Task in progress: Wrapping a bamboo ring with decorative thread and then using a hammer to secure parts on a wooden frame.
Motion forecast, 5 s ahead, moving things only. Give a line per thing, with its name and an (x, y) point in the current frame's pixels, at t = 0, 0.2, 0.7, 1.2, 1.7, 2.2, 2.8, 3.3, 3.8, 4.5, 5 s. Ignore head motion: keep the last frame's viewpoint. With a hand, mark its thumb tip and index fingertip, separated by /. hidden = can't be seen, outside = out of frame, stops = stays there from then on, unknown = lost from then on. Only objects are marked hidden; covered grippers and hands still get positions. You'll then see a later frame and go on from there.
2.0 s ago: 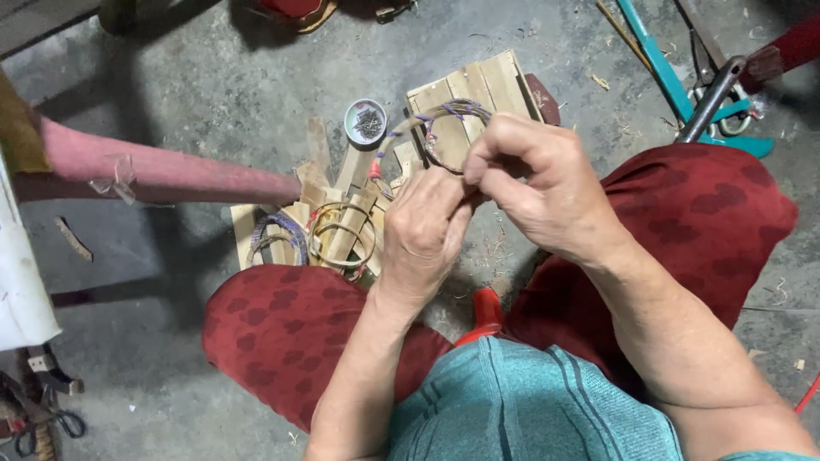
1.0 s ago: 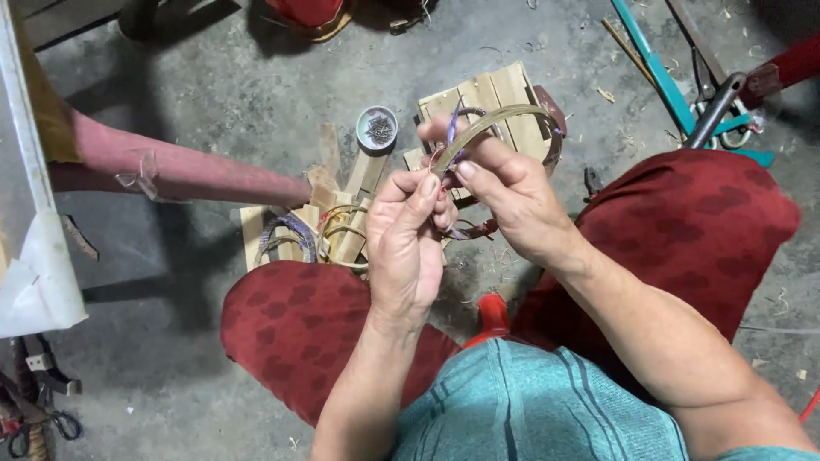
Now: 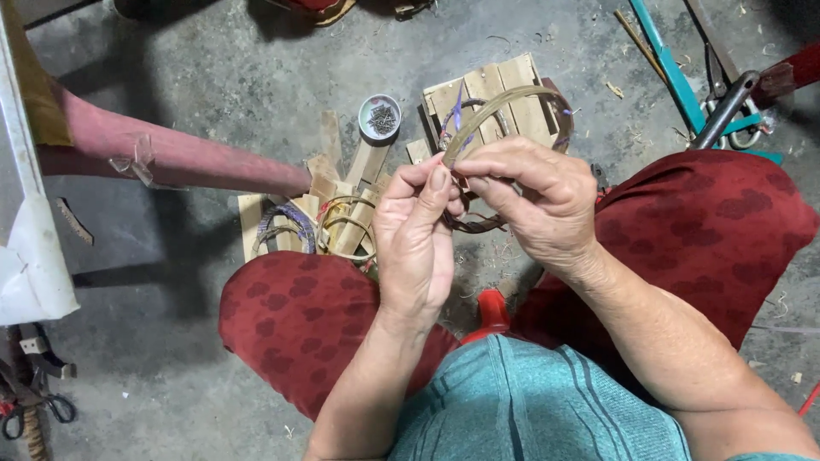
large bamboo ring with red ties and purple thread: (507, 158) (514, 161) (527, 156) (532, 136) (530, 142) (529, 132) (523, 128) (507, 132) (538, 154) (510, 147) (466, 134)
left hand: (440, 173)/(443, 157) (447, 176)/(449, 159) (460, 181)/(457, 163) (469, 193)/(469, 168) (466, 190)/(466, 167) (485, 200)/(476, 176) (487, 199)/(476, 174) (481, 196)/(471, 172) (471, 197)/(468, 176) (466, 188)/(468, 172) (442, 174)/(440, 154)
right hand: (463, 177)/(461, 168) (459, 183)/(466, 173) (479, 175)/(484, 181) (492, 186)/(499, 180) (493, 182)/(497, 177) (504, 191)/(512, 185) (504, 194)/(512, 188) (498, 180)/(501, 174) (497, 184)/(483, 159) (485, 164)/(479, 167) (474, 178)/(473, 170)

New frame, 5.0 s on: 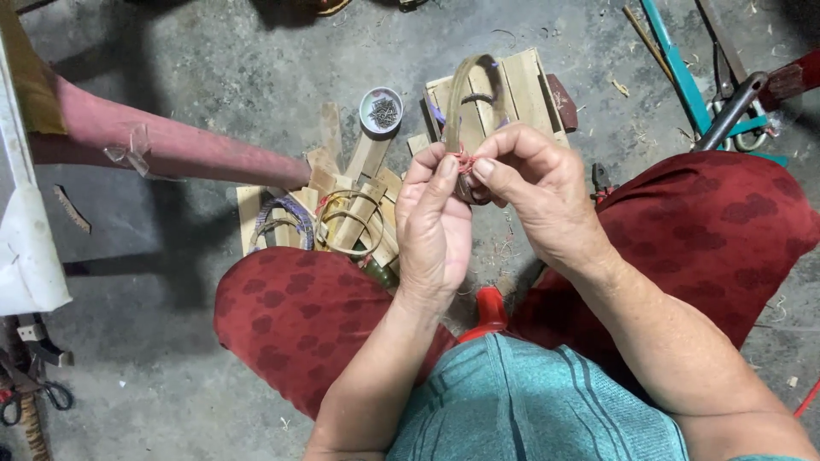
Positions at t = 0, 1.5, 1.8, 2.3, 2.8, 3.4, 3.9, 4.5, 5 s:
large bamboo ring with red ties and purple thread: (474, 125) (440, 153) (461, 169) (500, 188) (531, 192) (508, 207) (488, 205) (483, 202) (483, 166)
left hand: (448, 167)/(446, 146) (455, 150)/(457, 155) (460, 179)/(449, 135) (478, 179)/(480, 178) (457, 163)/(462, 131) (489, 183)/(499, 177) (504, 212)/(499, 192) (469, 179)/(475, 166) (437, 171)/(430, 155)
right hand: (481, 171)/(480, 163) (490, 122)/(489, 124) (489, 126)/(493, 127) (490, 122)/(490, 123) (490, 180)/(488, 175) (500, 144)/(496, 153) (487, 145)/(483, 155) (488, 115)/(488, 113) (449, 175)/(452, 165)

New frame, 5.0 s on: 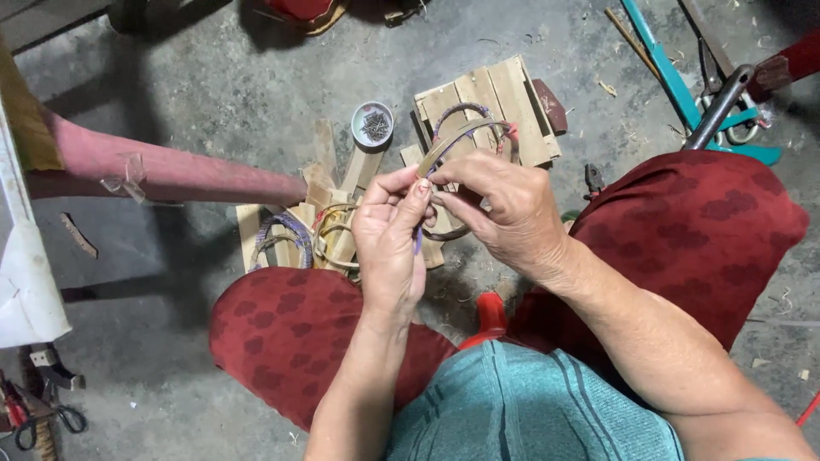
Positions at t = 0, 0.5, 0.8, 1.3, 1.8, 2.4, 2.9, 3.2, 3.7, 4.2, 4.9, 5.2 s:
large bamboo ring with red ties and purple thread: (468, 177) (460, 170) (431, 183) (440, 189) (481, 164) (466, 146) (441, 145) (443, 143) (443, 140) (446, 139) (440, 136) (436, 141)
left hand: (424, 183)/(417, 168) (447, 197)/(441, 178) (470, 221)/(469, 212) (481, 214)/(488, 206) (427, 192)/(425, 171) (448, 196)/(444, 172) (434, 188)/(427, 169) (440, 191)/(431, 171) (443, 195)/(437, 172) (452, 198)/(443, 175) stops
right hand: (434, 187)/(437, 177) (452, 179)/(455, 179) (459, 174)/(458, 183) (454, 173)/(458, 175) (440, 183)/(428, 198) (460, 175)/(466, 185) (463, 193)/(463, 191) (447, 194)/(450, 185) (447, 185)/(452, 173) (468, 168)/(470, 171) (456, 182)/(459, 172) (448, 176)/(451, 177)

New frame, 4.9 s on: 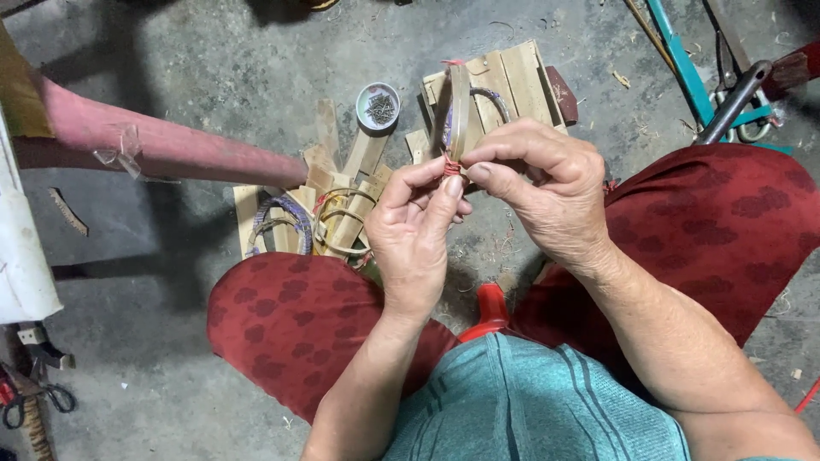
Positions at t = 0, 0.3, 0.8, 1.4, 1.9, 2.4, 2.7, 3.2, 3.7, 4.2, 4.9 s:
large bamboo ring with red ties and purple thread: (455, 118) (451, 123) (463, 127) (515, 137) (515, 156) (525, 153) (348, 136) (495, 118) (444, 135) (423, 163) (591, 71)
plain bamboo ring with red tie: (346, 216) (346, 216) (346, 216) (346, 216) (346, 216) (346, 216) (346, 216) (346, 216) (346, 216) (346, 216) (361, 205)
left hand: (457, 180)/(448, 158) (463, 183)/(453, 160) (466, 182)/(456, 154) (460, 177)/(461, 152) (489, 203)/(489, 182) (474, 187)/(471, 174) (277, 160)/(289, 148) (408, 139)/(433, 132) (391, 144)/(401, 135) (385, 170)/(390, 167) (352, 217)/(325, 190)
right hand: (470, 168)/(474, 158) (463, 161)/(466, 162) (477, 157)/(479, 161) (482, 155)/(484, 156) (510, 168)/(512, 158) (498, 167)/(482, 168) (526, 182)/(517, 150) (563, 43)/(538, 40) (458, 82)/(442, 86) (444, 125)/(432, 133) (628, 76)/(611, 75)

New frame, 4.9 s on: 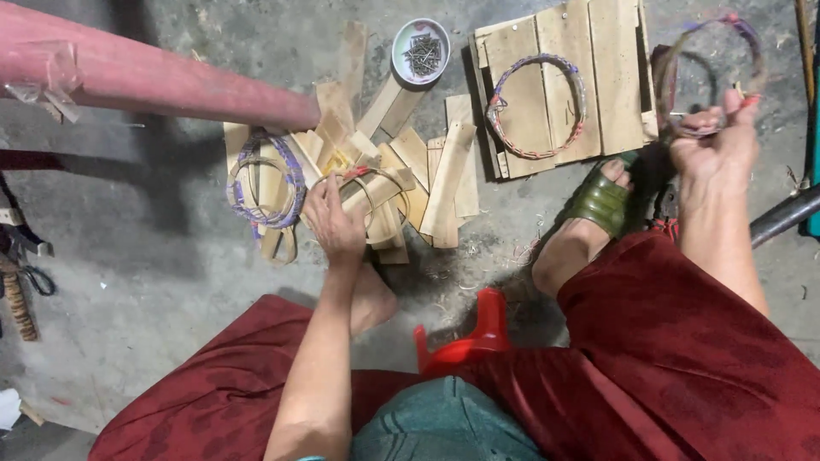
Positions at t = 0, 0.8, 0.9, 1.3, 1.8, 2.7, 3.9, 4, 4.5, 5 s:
large bamboo ring with red ties and purple thread: (711, 74) (697, 89) (697, 88) (694, 94) stops
ring wrapped in purple and orange thread: (537, 106) (537, 106) (537, 106) (537, 106) (562, 108) (516, 202) (482, 216) stops
plain bamboo ring with red tie: (372, 205) (467, 169) (449, 157) (417, 227) (426, 259) stops
small plain bamboo ring: (354, 224) (354, 224) (354, 224) (354, 224) (354, 224) (354, 224) (354, 224) (354, 224) (357, 241) (400, 212)
narrow pale wooden slat: (447, 179) (447, 179) (447, 179) (447, 179) (434, 166) (489, 125) (460, 230) stops
wooden slat with a dark knot: hidden hidden hidden hidden hidden (540, 133) (471, 214) (471, 212) (471, 221) (486, 216)
left hand: (362, 206)/(334, 173) (420, 153)/(421, 136) (400, 149)/(394, 125) (431, 192)/(432, 163) (436, 189)/(415, 172) (503, 130)/(481, 115) (373, 194)/(367, 183) (346, 208)/(336, 173) (357, 214)/(346, 193) (396, 190)/(390, 178)
right hand: (759, 99)/(736, 90) (735, 124)/(729, 118) (730, 125)/(719, 128) (552, 123)/(592, 81) (594, 125)/(600, 98) (512, 174)/(517, 175) (486, 233)/(490, 239) (482, 238)/(491, 242) (477, 238)/(483, 243) (494, 227)/(487, 234)

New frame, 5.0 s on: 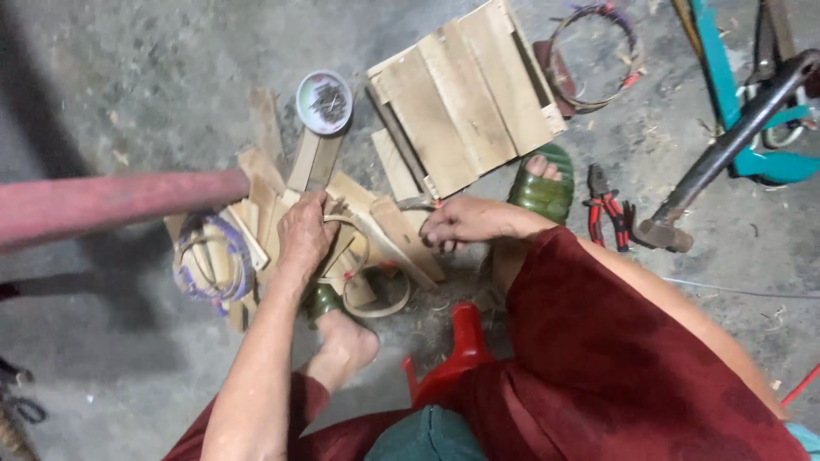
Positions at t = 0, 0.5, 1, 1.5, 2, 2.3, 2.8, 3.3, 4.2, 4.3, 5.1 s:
large bamboo ring with red ties and purple thread: (594, 58) (583, 43) (596, 59) (498, 69) (483, 75) (483, 76) (484, 75) (521, 77) (525, 63) (523, 63) (517, 83)
small plain bamboo ring: (338, 246) (339, 232) (339, 232) (327, 241) (316, 250) (312, 258) stops
wide pale wooden slat: (356, 200) (356, 200) (356, 200) (356, 200) (356, 200) (357, 199) (329, 138) (424, 132) (452, 107) (454, 107) (445, 115)
left hand: (336, 220)/(326, 211) (481, 176)/(411, 120) (293, 174)/(295, 150) (342, 200)/(348, 183) (361, 239)/(355, 246) (405, 174)/(358, 161) (342, 133)/(318, 126) (425, 118)/(431, 100) (462, 100)/(448, 92) (463, 100)/(448, 92) (499, 63)/(497, 48)
right hand: (434, 237)/(432, 242) (529, 100)/(543, 76) (578, 130)/(565, 94) (485, 112)/(487, 106) (478, 120)/(473, 112) (482, 130)/(477, 117) (523, 81)/(532, 60) (583, 58)/(581, 39) (531, 94)/(555, 94) (530, 92)/(554, 92) (578, 63)/(559, 62)

